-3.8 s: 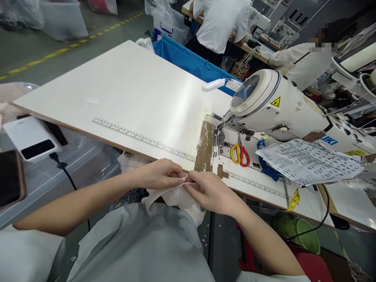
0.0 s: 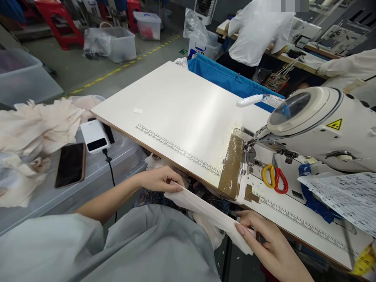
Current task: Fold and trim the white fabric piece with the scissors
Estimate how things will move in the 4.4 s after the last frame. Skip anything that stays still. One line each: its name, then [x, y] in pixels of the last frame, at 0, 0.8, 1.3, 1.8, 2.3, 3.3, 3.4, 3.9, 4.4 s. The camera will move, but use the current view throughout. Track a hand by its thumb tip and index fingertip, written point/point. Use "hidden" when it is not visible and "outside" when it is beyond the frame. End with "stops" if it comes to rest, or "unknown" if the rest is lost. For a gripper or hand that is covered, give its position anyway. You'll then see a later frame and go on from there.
white fabric piece: [207, 212] [193, 190] [191, 188] [191, 197] stops
scissors with red and yellow handles: [274, 175] [274, 175] [274, 185] [235, 212] [230, 206] [225, 208] [226, 209] [220, 203] [250, 209]
left hand: [183, 190]/[184, 194] [199, 162]/[198, 170] [204, 181]/[198, 186] [205, 189]/[200, 193] [205, 191]/[197, 195] [205, 196]/[198, 199] [204, 196]/[197, 198] [205, 196]/[198, 199] [205, 193]/[197, 198]
right hand: [238, 223]/[243, 236] [253, 198]/[244, 193] [271, 188]/[276, 185] [223, 216]/[244, 214] [223, 208]/[237, 208] [225, 209]/[236, 214] [226, 209]/[237, 215] [220, 205]/[227, 206] [234, 198]/[247, 210]

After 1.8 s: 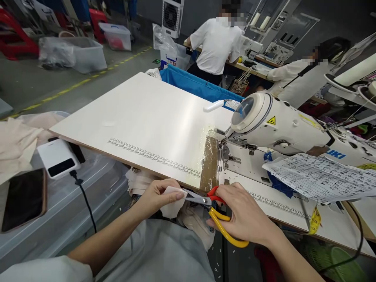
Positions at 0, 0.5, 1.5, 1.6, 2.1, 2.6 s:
scissors with red and yellow handles: [215, 208] [210, 204] [207, 207] [208, 207] [202, 203] [229, 202]
right hand: [206, 215]/[223, 208] [205, 207]/[216, 204] [207, 207]/[217, 210] [208, 207]/[218, 211] [202, 205]/[209, 204] [214, 196]/[227, 204]

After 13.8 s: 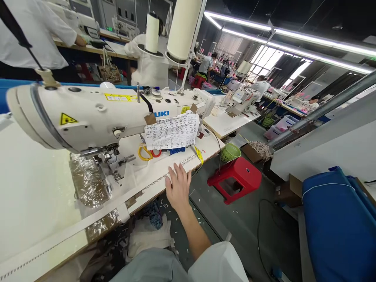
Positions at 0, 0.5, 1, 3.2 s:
white fabric piece: [97, 215] [64, 278] outside outside
right hand: [167, 178]/[167, 168] [161, 205]/[153, 203] [149, 241]/[151, 238] [154, 227]/[160, 225]

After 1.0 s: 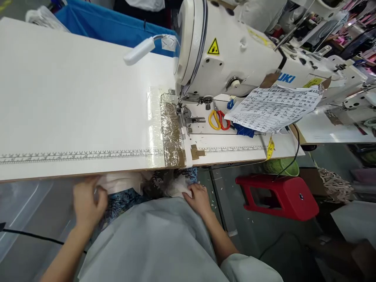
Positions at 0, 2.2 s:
white fabric piece: [126, 183] [154, 197]
right hand: [186, 191]/[187, 189] [223, 187]/[223, 189]

